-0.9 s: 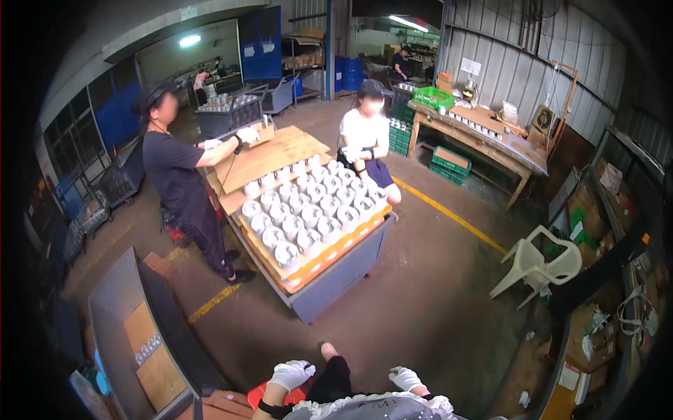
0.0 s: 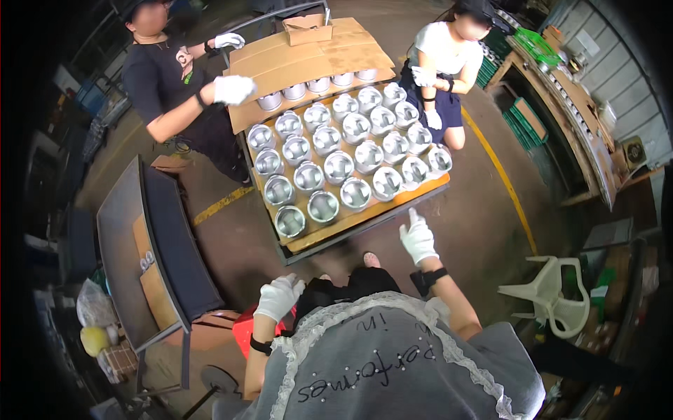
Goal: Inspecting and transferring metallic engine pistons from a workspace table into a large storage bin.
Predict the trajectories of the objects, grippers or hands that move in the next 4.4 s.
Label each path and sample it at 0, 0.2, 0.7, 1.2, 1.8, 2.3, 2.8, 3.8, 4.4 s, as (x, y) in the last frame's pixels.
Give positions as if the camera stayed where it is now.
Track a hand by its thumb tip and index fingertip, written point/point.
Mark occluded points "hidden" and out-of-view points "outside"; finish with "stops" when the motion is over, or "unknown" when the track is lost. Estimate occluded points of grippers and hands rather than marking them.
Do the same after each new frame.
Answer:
silver metal engine piston: (439, 162) (439, 162) (426, 164) (474, 190) (483, 173) (460, 181) (430, 178) (410, 146) (427, 163)
left hand: (303, 285)/(293, 279) (320, 275)/(311, 270) (344, 265)/(333, 262) (414, 243)/(408, 237) (490, 198)/(489, 180) (454, 186)/(458, 174) (423, 186)/(415, 181) (415, 151)/(404, 129) (422, 162)/(420, 147)
right hand: (403, 225)/(413, 209) (432, 168)/(437, 170) (420, 161)/(422, 160) (475, 194)/(473, 189) (489, 194)/(484, 177) (468, 174)/(452, 172) (460, 173)/(428, 190) (409, 168)/(417, 109) (461, 185)/(445, 164)

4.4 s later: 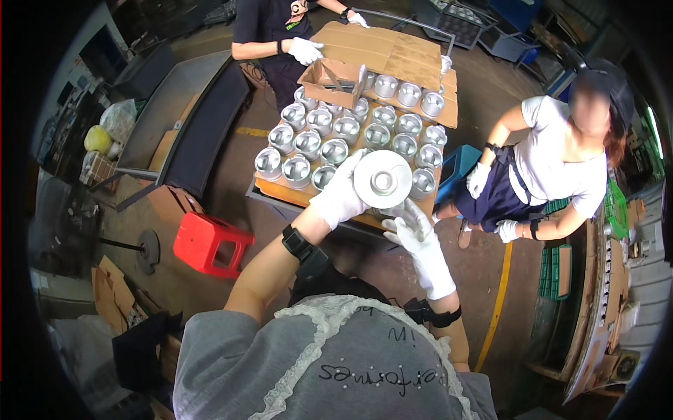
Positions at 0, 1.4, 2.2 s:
silver metal engine piston: (382, 180) (386, 190) (392, 200)
left hand: (372, 170)/(387, 163) (357, 189)/(374, 182) (374, 201)/(377, 178)
right hand: (398, 224)/(405, 199) (394, 213)/(413, 175) (400, 219)/(418, 191)

